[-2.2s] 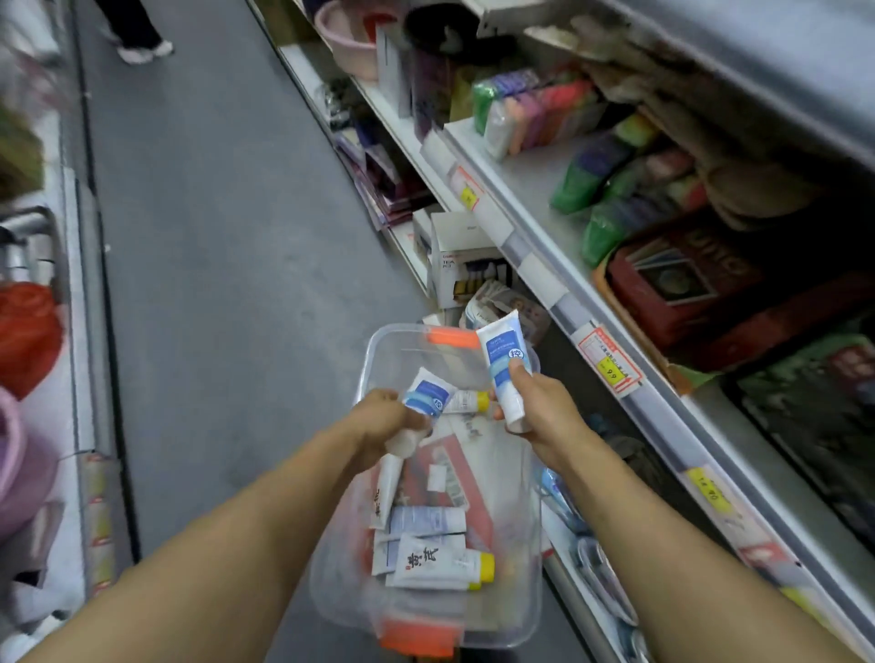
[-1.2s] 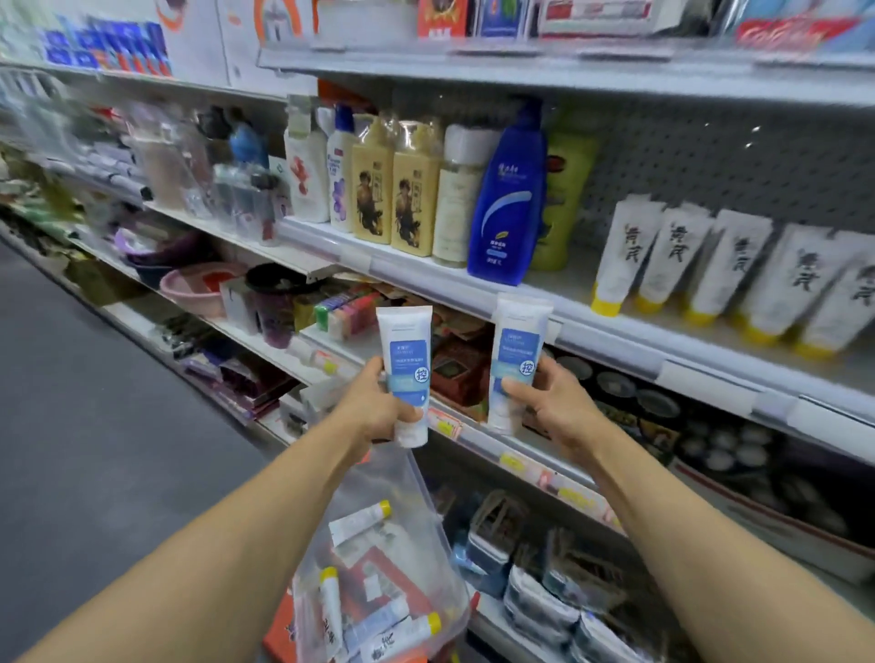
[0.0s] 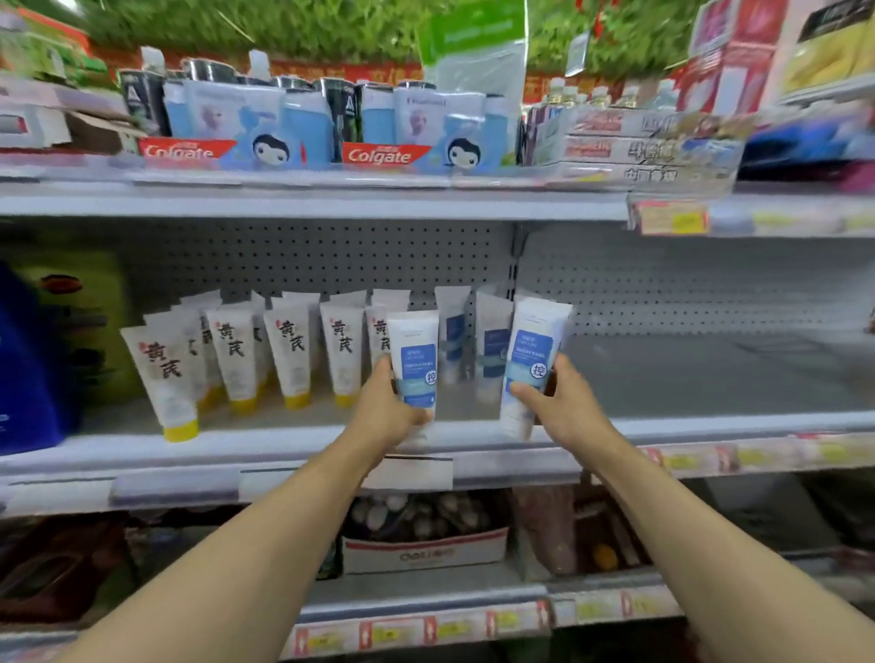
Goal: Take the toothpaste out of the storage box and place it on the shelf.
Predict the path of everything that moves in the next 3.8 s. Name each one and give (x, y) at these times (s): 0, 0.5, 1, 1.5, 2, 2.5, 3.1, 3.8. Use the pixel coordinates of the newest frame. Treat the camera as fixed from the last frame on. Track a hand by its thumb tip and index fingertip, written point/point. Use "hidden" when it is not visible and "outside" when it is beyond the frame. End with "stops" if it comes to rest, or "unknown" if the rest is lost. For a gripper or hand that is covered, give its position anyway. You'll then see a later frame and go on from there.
white tube with blue label: (414, 372) (449, 347) (458, 346) stops
white tube with blue label: (530, 365) (565, 367) (550, 372) stops
left hand: (435, 415)/(416, 370) (461, 376)/(425, 337) (466, 379)/(442, 351) (443, 401)/(419, 378) (287, 483)/(271, 443) outside outside outside
right hand: (508, 383)/(521, 364) (548, 378)/(559, 366) (534, 385)/(550, 372) (538, 413)/(571, 384) (358, 600)/(384, 529) outside outside outside

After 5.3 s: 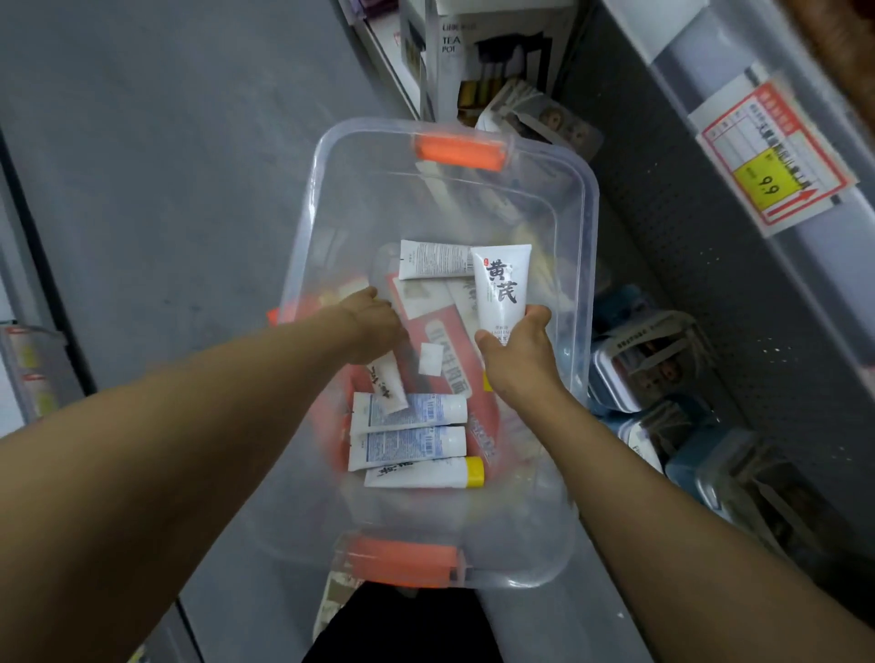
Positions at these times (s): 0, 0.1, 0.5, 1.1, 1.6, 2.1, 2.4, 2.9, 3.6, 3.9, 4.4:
white tube with yellow cap: (500, 308) (504, 303) (598, 259) hidden hidden hidden hidden hidden hidden hidden hidden
white tube with yellow cap: (381, 369) (408, 354) (404, 290) hidden hidden hidden hidden hidden hidden hidden hidden
left hand: (383, 344)/(399, 339) (397, 342)/(412, 329) (399, 286)/(411, 291) unknown
right hand: (489, 326)/(517, 312) (491, 323)/(520, 306) (564, 292)/(621, 276) unknown

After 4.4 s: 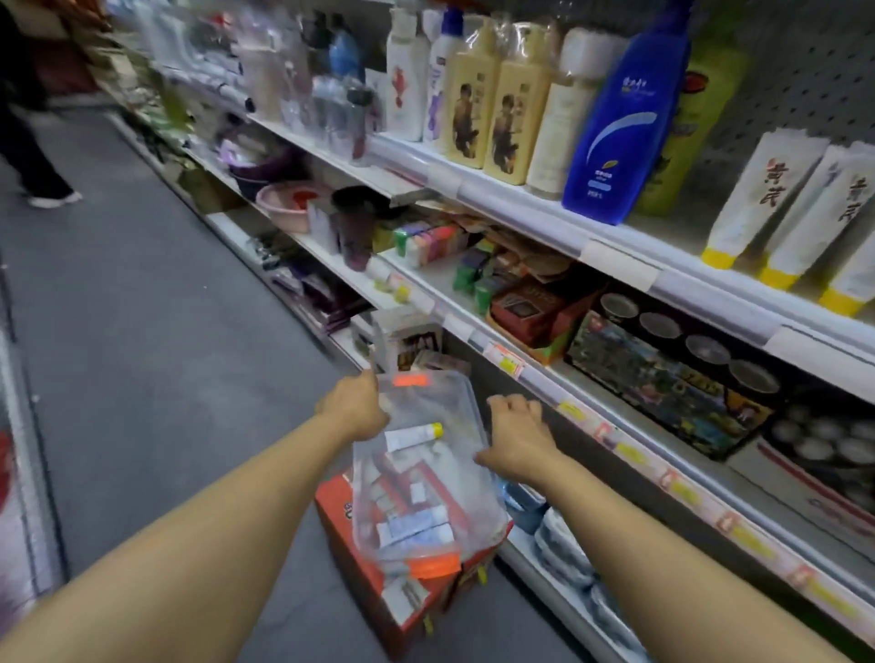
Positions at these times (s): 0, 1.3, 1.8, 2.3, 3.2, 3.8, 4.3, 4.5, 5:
white tube with blue label: (412, 524) (412, 524) (416, 496) (455, 408) (470, 412) (477, 371) (518, 332) (565, 304) (766, 285)
white tube with blue label: (417, 543) (417, 543) (417, 543) (417, 543) (417, 529) (409, 401) (420, 323) (445, 291) (590, 258)
left hand: (388, 413)/(370, 383) (393, 450)/(384, 438) (401, 465)/(392, 453) (415, 492)/(409, 480) (424, 524)/(420, 509) (414, 410)/(413, 398) (427, 337)/(431, 325) (453, 326)/(433, 289) (591, 300)/(569, 241)
right hand: (470, 449)/(490, 398) (432, 521)/(426, 502) (434, 501)/(431, 488) (463, 415)/(454, 422) (472, 417)/(463, 423) (475, 377)/(466, 384) (496, 346)/(497, 336) (530, 337)/(535, 308) (698, 323)/(723, 282)

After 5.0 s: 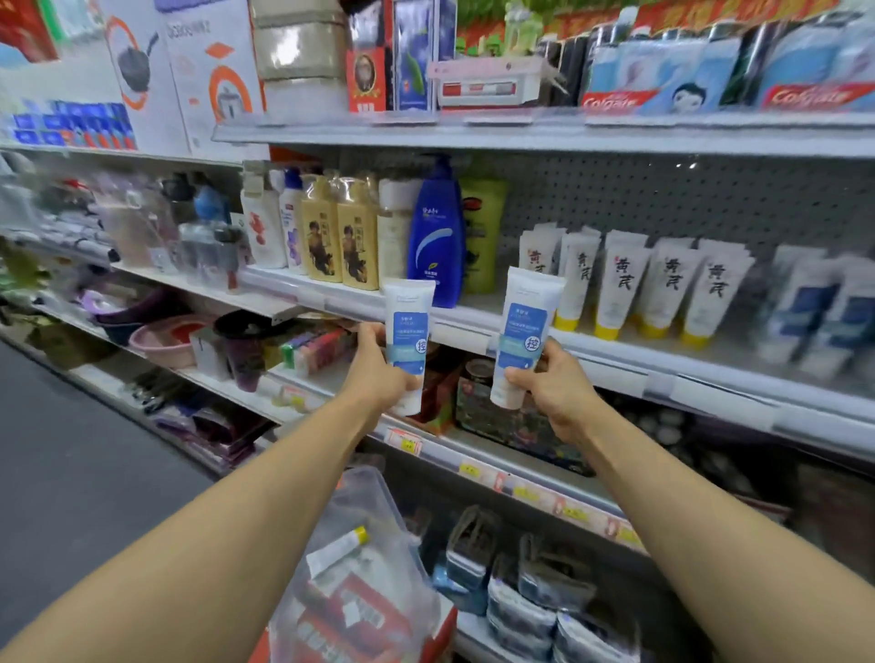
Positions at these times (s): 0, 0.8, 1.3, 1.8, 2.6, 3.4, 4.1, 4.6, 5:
white tube with blue label: (524, 338) outside outside (872, 332) outside hidden hidden hidden hidden
white tube with blue label: (407, 344) (741, 318) (796, 306) (800, 311) (814, 315) hidden hidden hidden hidden
left hand: (422, 374)/(395, 333) (751, 359)/(716, 312) (804, 343)/(772, 299) (809, 344)/(772, 299) (752, 345)/(720, 318) (395, 474)/(381, 455) (287, 597)/(272, 586) (321, 603)/(314, 595) (329, 618)/(319, 612)
right hand: (499, 373)/(507, 340) (843, 368)/(860, 349) (849, 358)/(873, 344) (847, 371)/(871, 360) (787, 409)/(815, 376) (456, 514)/(470, 465) (372, 579)/(369, 541) (386, 634)/(372, 619) outside/(390, 662)

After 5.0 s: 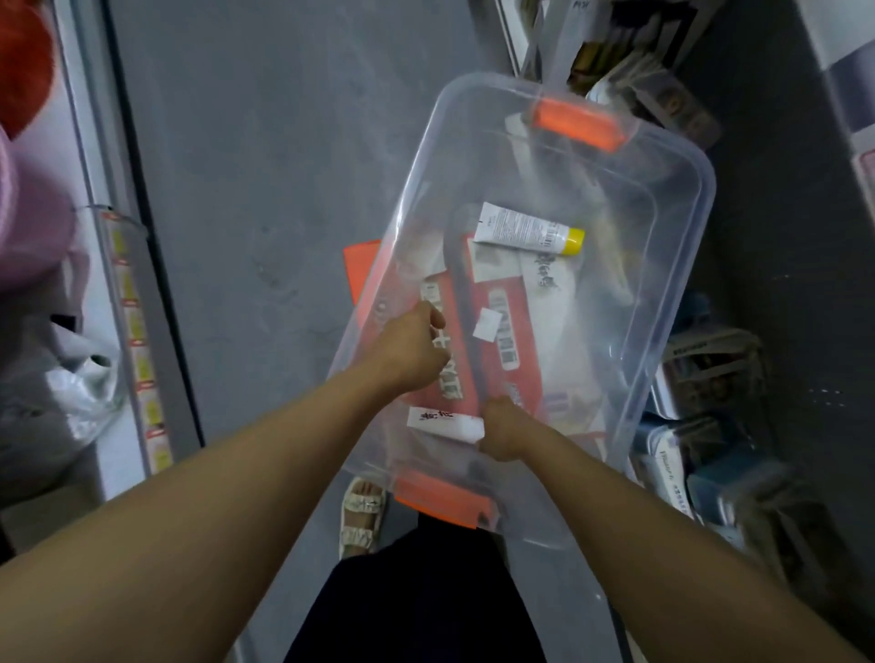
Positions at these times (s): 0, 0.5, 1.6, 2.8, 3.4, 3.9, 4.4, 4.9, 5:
white tube with yellow cap: (457, 427) (494, 337) (467, 130) hidden hidden hidden hidden hidden hidden
white tube with yellow cap: (528, 231) (528, 231) (531, 233) outside hidden hidden hidden hidden hidden
left hand: (445, 350)/(441, 324) (450, 322)/(447, 294) (470, 112)/(479, 105) outside unknown
right hand: (482, 444)/(486, 413) (503, 377)/(535, 343) (541, 258)/(546, 219) outside unknown

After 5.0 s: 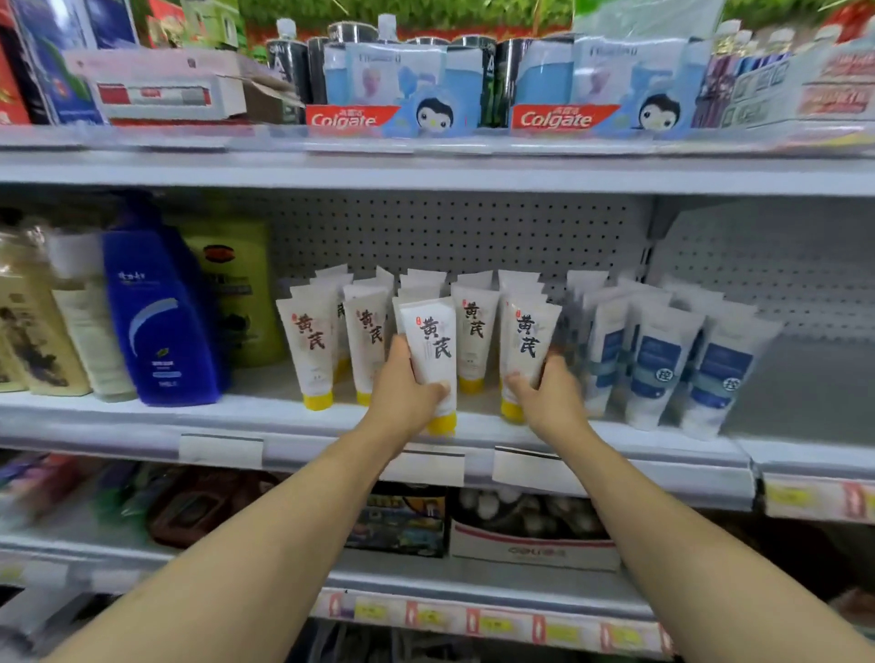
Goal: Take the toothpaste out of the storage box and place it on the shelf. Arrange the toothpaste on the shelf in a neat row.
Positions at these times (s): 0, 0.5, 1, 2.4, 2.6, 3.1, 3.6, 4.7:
white tube with yellow cap: (366, 344) (366, 344) (366, 344) (366, 344) (366, 344) (364, 343) (359, 344) (343, 345)
white tube with yellow cap: (433, 365) (478, 353) (478, 346) (468, 346) stops
left hand: (445, 383)/(427, 342) (484, 373)/(461, 349) (481, 372)/(456, 350) (275, 381)/(257, 337) (293, 355)/(269, 312) (317, 367)/(308, 347) (315, 375)/(320, 351) (291, 290)/(282, 295)
right hand: (512, 372)/(533, 366) (513, 394)/(541, 374) (528, 422)/(554, 382) (352, 374)/(378, 316) (361, 324)/(366, 274) (360, 306)/(351, 302) (345, 299)/(350, 300) (365, 276)/(367, 259)

